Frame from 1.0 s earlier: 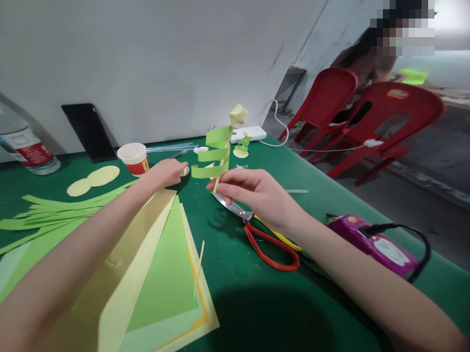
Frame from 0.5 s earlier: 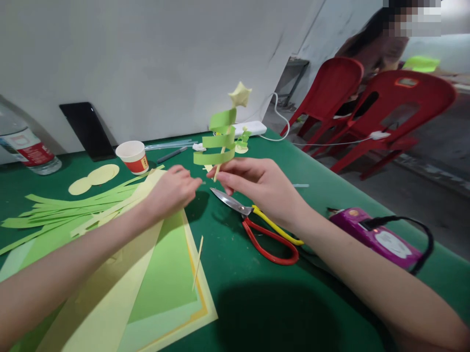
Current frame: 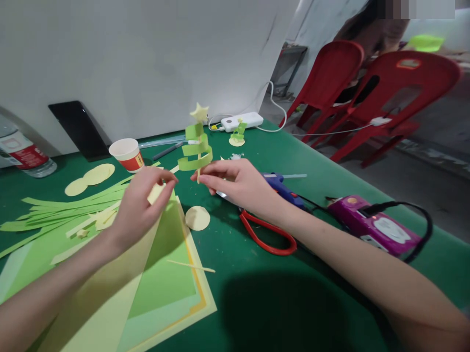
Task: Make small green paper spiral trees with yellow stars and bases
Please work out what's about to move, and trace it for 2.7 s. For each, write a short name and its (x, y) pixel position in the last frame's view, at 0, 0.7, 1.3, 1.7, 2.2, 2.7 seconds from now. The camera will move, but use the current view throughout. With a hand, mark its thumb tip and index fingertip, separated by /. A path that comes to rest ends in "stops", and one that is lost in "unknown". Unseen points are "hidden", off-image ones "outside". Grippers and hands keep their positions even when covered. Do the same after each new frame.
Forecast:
green paper spiral tree with yellow star: (196, 147) (186, 176) (188, 185) (199, 194) (203, 201) (203, 198)
blue hot glue gun: (281, 188) (281, 188) (281, 188) (265, 183) (253, 183) (225, 206)
left hand: (174, 185)/(178, 186) (188, 192)/(187, 191) (192, 200)/(191, 200) (198, 208)/(199, 207) (203, 212)/(201, 213) (203, 211)/(203, 212)
right hand: (197, 179)/(194, 188) (189, 197)/(189, 207) (269, 191)/(273, 183) (275, 190)/(279, 189) (275, 200)/(280, 188) (245, 225)/(268, 217)

